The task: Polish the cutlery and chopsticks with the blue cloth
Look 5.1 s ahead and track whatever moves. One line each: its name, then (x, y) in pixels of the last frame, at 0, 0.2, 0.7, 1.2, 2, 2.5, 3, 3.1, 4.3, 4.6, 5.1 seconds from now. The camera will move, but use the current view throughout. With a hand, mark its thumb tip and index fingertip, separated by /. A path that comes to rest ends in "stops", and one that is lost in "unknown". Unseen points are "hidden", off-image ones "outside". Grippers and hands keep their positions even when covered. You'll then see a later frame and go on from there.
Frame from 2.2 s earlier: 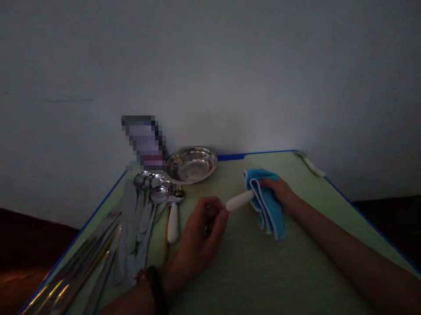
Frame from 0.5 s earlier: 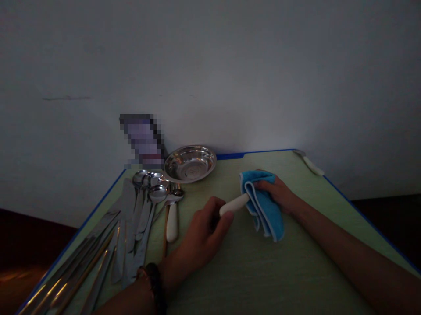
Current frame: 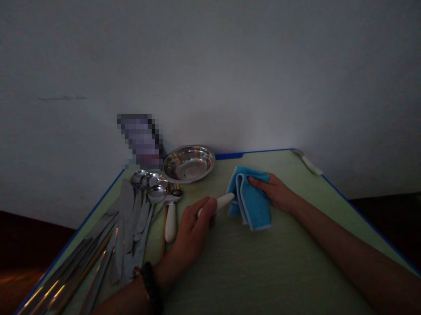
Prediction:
small fork with white handle: (230, 197) (231, 194) (238, 201) (238, 180) (231, 207) (250, 209) (248, 214) (248, 214) (248, 209) stops
blue cloth: (251, 198) (252, 193) (249, 194) (241, 206) (255, 222) (283, 226) (278, 230) (278, 231) (282, 221) stops
left hand: (215, 199)/(212, 222) (215, 199)/(214, 219) (239, 223)/(235, 230) (232, 229)/(234, 233) (221, 198)/(220, 215) (227, 205)/(227, 221) (230, 207)/(228, 225) (230, 209)/(229, 225) (237, 219)/(233, 203) stops
right hand: (250, 180)/(244, 182) (253, 176)/(247, 175) (248, 184)/(244, 177) (244, 195)/(237, 191) (238, 212)/(231, 204) (276, 226)/(264, 224) (258, 226)/(252, 228) (260, 225)/(251, 227) (262, 209)/(251, 212) stops

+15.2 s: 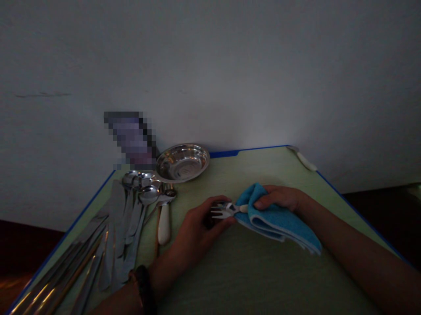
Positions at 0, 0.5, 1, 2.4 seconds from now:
small fork with white handle: (242, 208) (242, 208) (229, 207) (190, 201)
blue cloth: (276, 220) (275, 219) (249, 230) (243, 210)
left hand: (234, 219)/(231, 202) (232, 218)/(229, 203) (217, 201)/(223, 205) (190, 189)/(197, 209)
right hand: (256, 208)/(245, 211) (255, 208)/(243, 210) (232, 223)/(235, 223) (243, 188)/(235, 190)

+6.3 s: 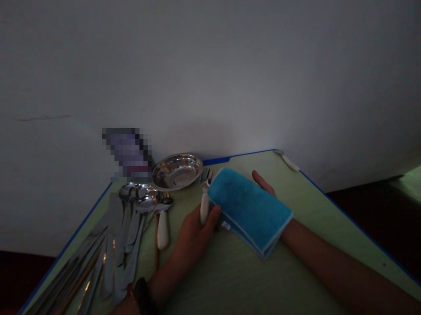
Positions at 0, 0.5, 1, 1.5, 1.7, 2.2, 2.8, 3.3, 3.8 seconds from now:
small fork with white handle: (205, 199) (193, 197) (192, 197) (196, 198) (197, 198) (194, 197) (223, 213) (221, 210) (224, 212)
blue cloth: (249, 210) (240, 224) (240, 230) (234, 249) (235, 250) (233, 245) (252, 220) (229, 209) (234, 206)
left hand: (219, 208)/(218, 220) (212, 207)/(204, 220) (209, 210)/(207, 215) (210, 212)/(204, 221) (210, 213)/(206, 220) (209, 209)/(205, 217) (225, 219)/(223, 234) (224, 216)/(224, 228) (224, 221)/(227, 232)
right hand: (251, 175)/(239, 189) (235, 187)/(225, 189) (235, 192)/(232, 175) (238, 187)/(235, 193) (236, 187)/(239, 195) (233, 205)/(232, 182) (245, 180)/(238, 183) (244, 206)/(230, 195) (243, 178)/(236, 190)

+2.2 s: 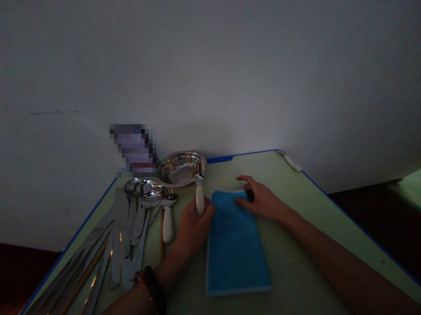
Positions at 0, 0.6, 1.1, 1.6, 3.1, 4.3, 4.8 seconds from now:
small fork with white handle: (199, 192) (227, 209) (225, 206) (228, 208) (228, 216) (225, 208) (226, 195)
blue cloth: (236, 240) (255, 216) (234, 205) (238, 203) (232, 193) (232, 191) (246, 193)
left hand: (213, 205)/(209, 212) (229, 215)/(227, 229) (228, 212)/(228, 224) (229, 216)/(231, 227) (233, 222)/(231, 238) (230, 213)/(236, 219) (221, 208)/(220, 223)
right hand: (237, 201)/(235, 180) (248, 178)/(241, 181) (249, 202)/(234, 192) (246, 176)/(239, 187) (236, 191)/(234, 183) (241, 197)/(239, 187) (252, 178)/(242, 178)

